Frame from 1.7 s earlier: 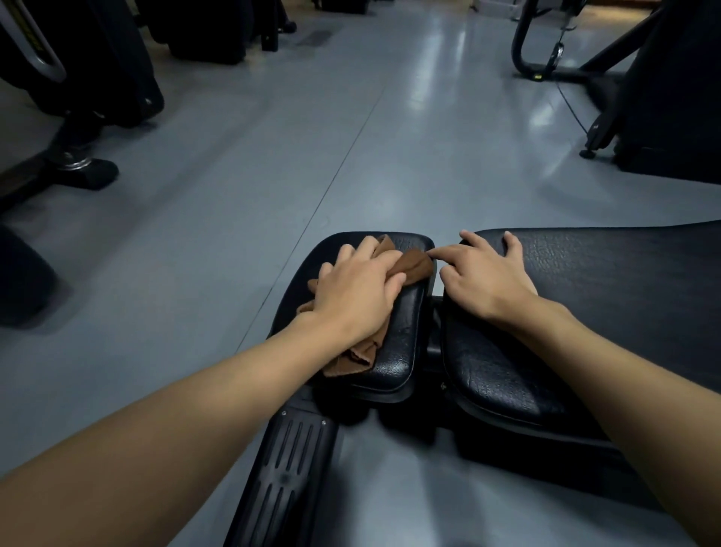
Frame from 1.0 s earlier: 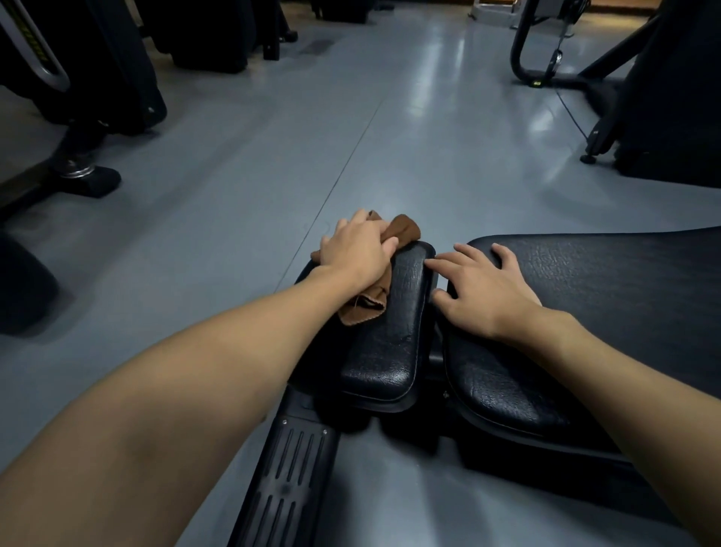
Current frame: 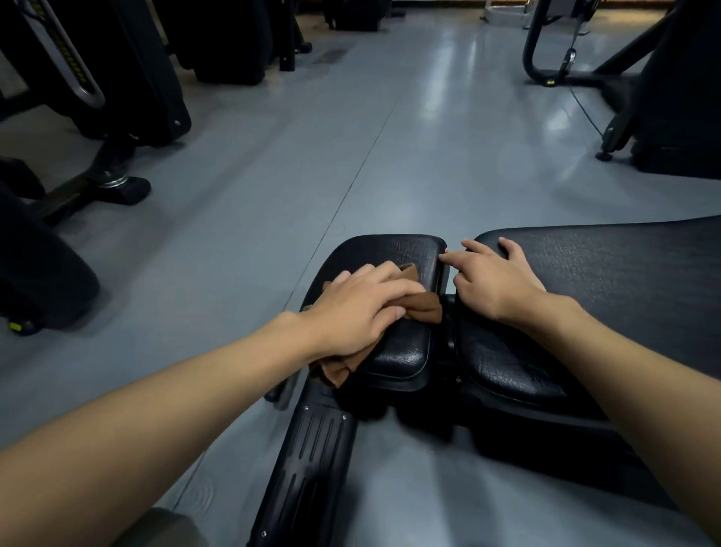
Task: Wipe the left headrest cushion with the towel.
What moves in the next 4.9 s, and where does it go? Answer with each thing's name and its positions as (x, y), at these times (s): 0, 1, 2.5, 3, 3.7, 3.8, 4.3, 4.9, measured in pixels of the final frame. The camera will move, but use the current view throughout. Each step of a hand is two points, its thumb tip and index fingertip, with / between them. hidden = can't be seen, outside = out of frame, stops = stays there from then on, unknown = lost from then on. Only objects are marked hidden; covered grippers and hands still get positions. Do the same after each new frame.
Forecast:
brown towel: (377, 325) (366, 358) (346, 287) (340, 271) (328, 281) (327, 287) (316, 298) (313, 370)
left hand: (402, 306)/(424, 287) (389, 345)/(404, 317) (382, 262)/(374, 253) (367, 245)/(359, 234) (351, 246)/(339, 237) (347, 256)/(341, 244) (331, 274)/(334, 260) (327, 357)/(337, 328)
right hand: (462, 272)/(439, 253) (437, 299)/(415, 279) (421, 288)/(422, 248) (426, 288)/(418, 253) (423, 289)/(417, 253) (423, 289)/(418, 254) (421, 288)/(416, 255) (452, 309)/(423, 280)

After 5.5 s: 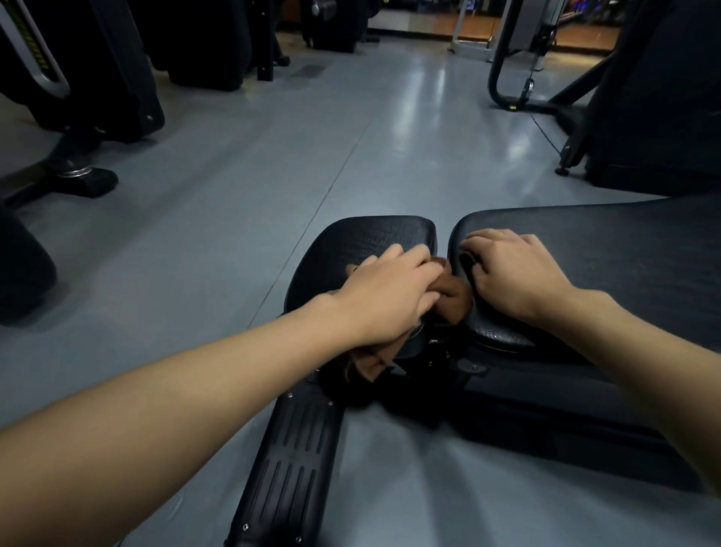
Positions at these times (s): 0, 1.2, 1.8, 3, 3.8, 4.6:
brown towel: (406, 321) (318, 271) (374, 326) (350, 272) (318, 316) (463, 334)
left hand: (437, 289)/(435, 272) (326, 238)/(321, 235) (402, 300)/(401, 271) (375, 241)/(375, 228) (324, 277)/(318, 268) (451, 251)/(466, 255)
right hand: (477, 264)/(458, 252) (473, 263)/(459, 250) (472, 263)/(457, 250) (468, 264)/(452, 251) (459, 272)/(449, 256) (462, 280)/(462, 253)

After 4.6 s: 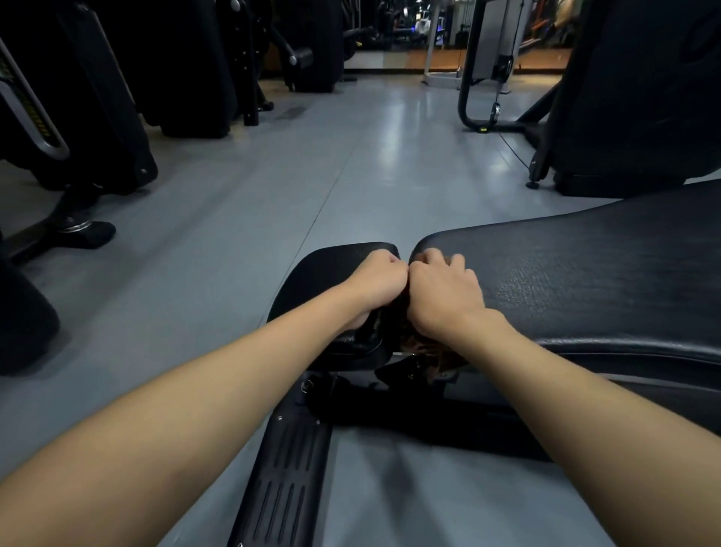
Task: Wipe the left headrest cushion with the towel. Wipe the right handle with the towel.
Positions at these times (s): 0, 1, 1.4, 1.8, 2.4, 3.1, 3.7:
brown towel: (419, 344) outside hidden hidden hidden hidden outside
left hand: (400, 272)/(413, 274) outside unknown
right hand: (415, 296)/(415, 273) outside unknown

